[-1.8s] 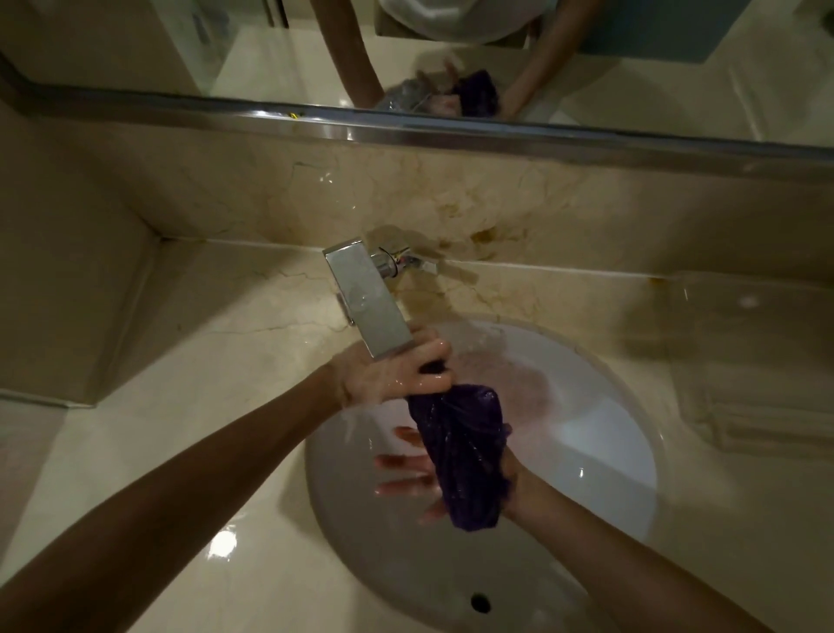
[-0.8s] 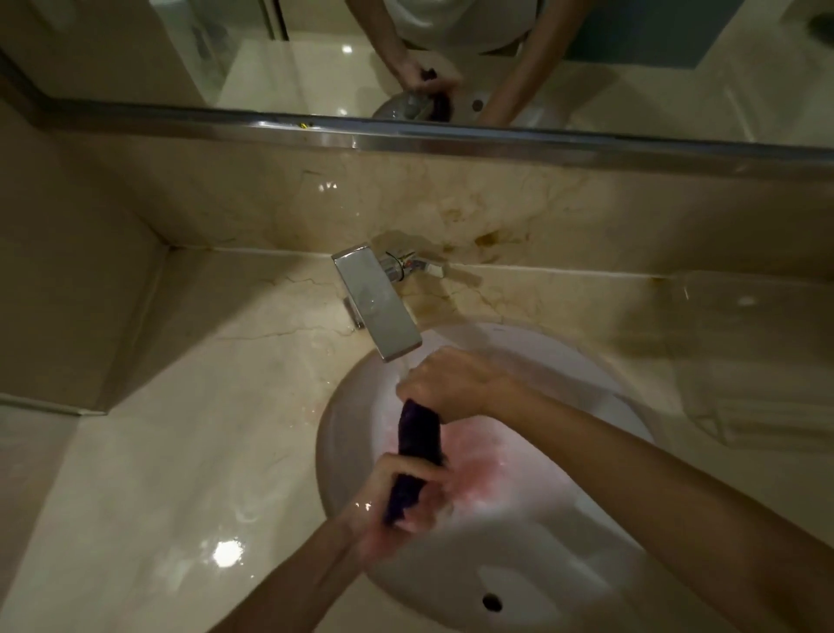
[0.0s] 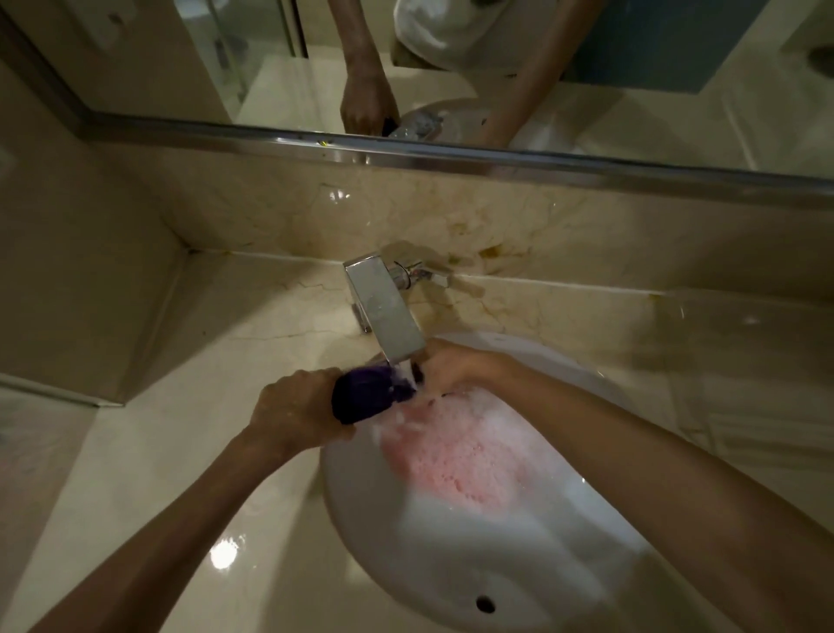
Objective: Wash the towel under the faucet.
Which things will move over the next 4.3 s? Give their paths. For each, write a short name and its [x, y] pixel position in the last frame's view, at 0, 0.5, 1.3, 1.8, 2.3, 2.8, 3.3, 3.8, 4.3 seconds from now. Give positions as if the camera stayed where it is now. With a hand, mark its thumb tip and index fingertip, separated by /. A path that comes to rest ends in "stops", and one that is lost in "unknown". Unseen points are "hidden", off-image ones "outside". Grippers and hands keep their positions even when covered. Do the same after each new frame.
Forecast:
purple towel: [373, 392] [449, 375] [434, 434] [445, 440] [439, 461] [366, 399] [418, 379] [459, 399] [462, 478]
left hand: [354, 423]/[351, 383] [399, 380]/[405, 356] [409, 376]/[430, 367] [426, 484]/[431, 468] [470, 502]/[468, 504] [350, 441]/[339, 394] [389, 394]/[390, 361] [417, 398]/[418, 375] [430, 396]/[455, 403]
right hand: [427, 393]/[420, 390] [476, 410]/[465, 369] [427, 470]/[399, 460] [461, 420]/[449, 412] [447, 427]/[430, 410] [399, 419]/[403, 387] [451, 409]/[435, 364] [506, 351]/[481, 385] unknown

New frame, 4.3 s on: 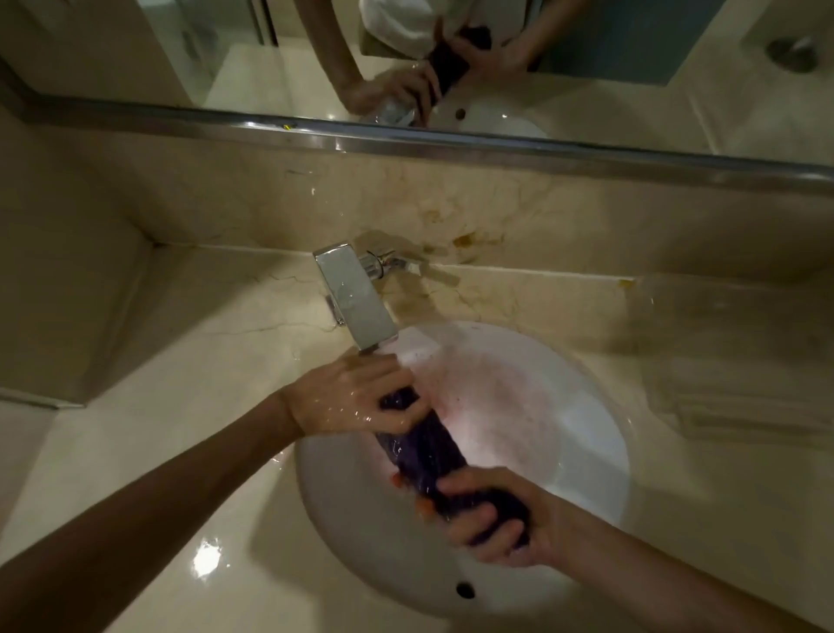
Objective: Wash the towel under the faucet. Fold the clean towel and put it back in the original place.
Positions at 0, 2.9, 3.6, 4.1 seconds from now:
purple towel: [437, 465] [420, 529] [420, 467] [456, 491]
left hand: [404, 385]/[428, 391] [455, 609]/[436, 575] [417, 574]/[402, 487] [438, 552]/[412, 473]

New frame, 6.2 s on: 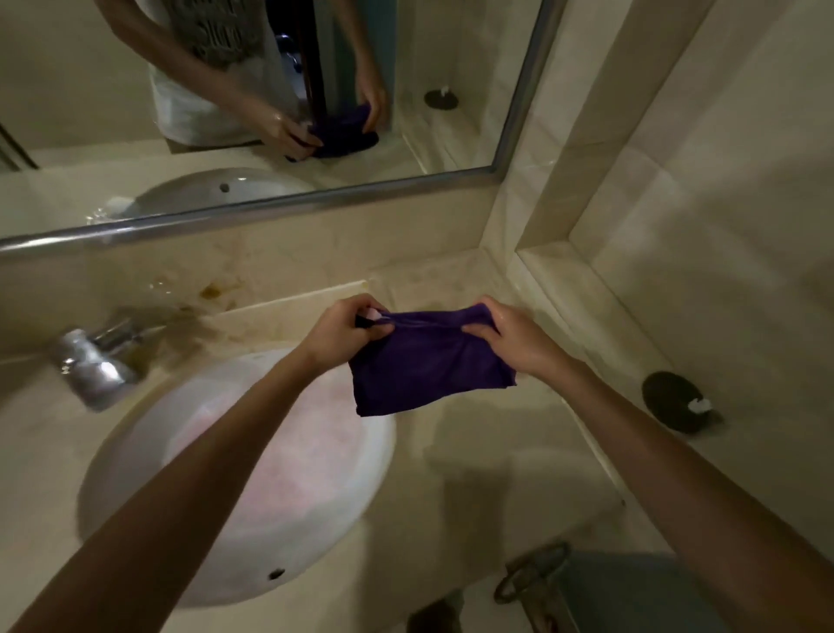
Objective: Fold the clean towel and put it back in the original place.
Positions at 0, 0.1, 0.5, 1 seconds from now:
purple towel: [430, 359] [442, 326] [433, 290] [441, 290]
left hand: [387, 327]/[385, 320] [403, 299]/[397, 293] [401, 270]/[390, 247] [432, 315]/[423, 292]
right hand: [464, 325]/[468, 324] [467, 293]/[468, 291] [453, 263]/[469, 238] [459, 310]/[458, 288]

